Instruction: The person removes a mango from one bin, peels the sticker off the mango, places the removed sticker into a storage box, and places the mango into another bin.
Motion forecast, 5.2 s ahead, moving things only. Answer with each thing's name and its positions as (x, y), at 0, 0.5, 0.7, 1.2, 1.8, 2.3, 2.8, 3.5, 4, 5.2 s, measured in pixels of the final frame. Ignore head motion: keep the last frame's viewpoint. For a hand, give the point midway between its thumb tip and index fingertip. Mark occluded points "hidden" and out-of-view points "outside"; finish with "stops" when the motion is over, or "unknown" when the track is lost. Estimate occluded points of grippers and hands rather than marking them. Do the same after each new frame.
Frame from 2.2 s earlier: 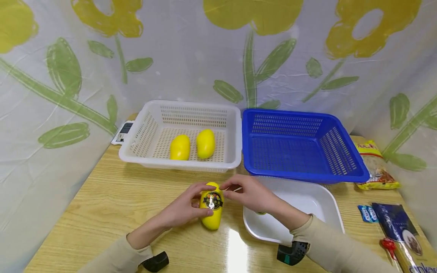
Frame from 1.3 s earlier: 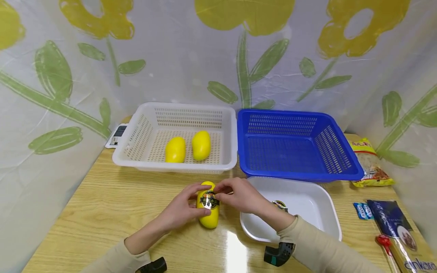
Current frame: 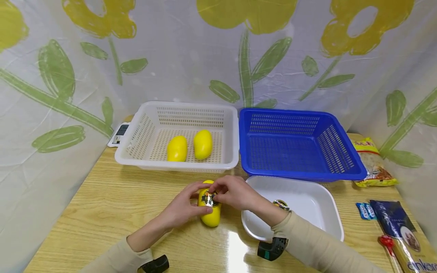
round black and gold sticker: (210, 199) (211, 199) (210, 199) (210, 199) (221, 187) (264, 181) (293, 191) (295, 205) (298, 206) (300, 208)
right hand: (207, 194) (207, 193) (206, 194) (205, 196) (217, 184) (258, 180) (286, 188) (285, 202) (287, 204) (289, 205)

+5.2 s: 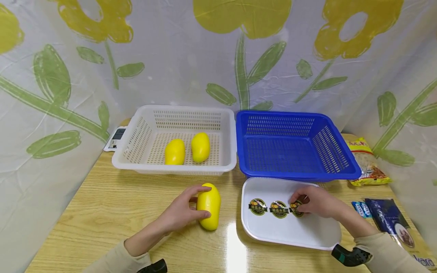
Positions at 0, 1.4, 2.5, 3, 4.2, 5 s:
yellow mango: (208, 206) (208, 207) (205, 208) (205, 208) (202, 204) (202, 195)
left hand: (206, 200) (207, 200) (194, 192) (132, 147) (121, 154) (121, 153)
right hand: (286, 206) (285, 203) (242, 188) (215, 191) (193, 199) (194, 192)

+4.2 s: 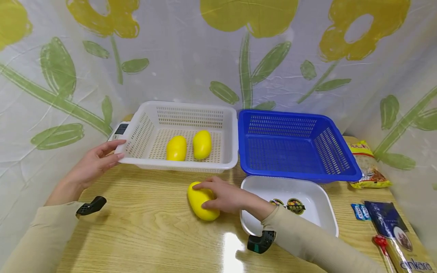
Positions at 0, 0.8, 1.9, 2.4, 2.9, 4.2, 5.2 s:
yellow mango: (203, 201) (203, 192) (212, 207) (221, 187) (214, 134) (206, 142) (203, 146)
right hand: (194, 195) (194, 188) (200, 203) (212, 182) (204, 130) (197, 135) (196, 140)

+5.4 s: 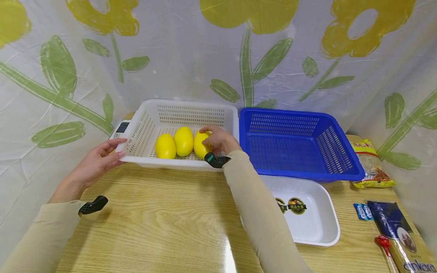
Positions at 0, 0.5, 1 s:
right hand: (197, 138) (206, 129) (272, 152)

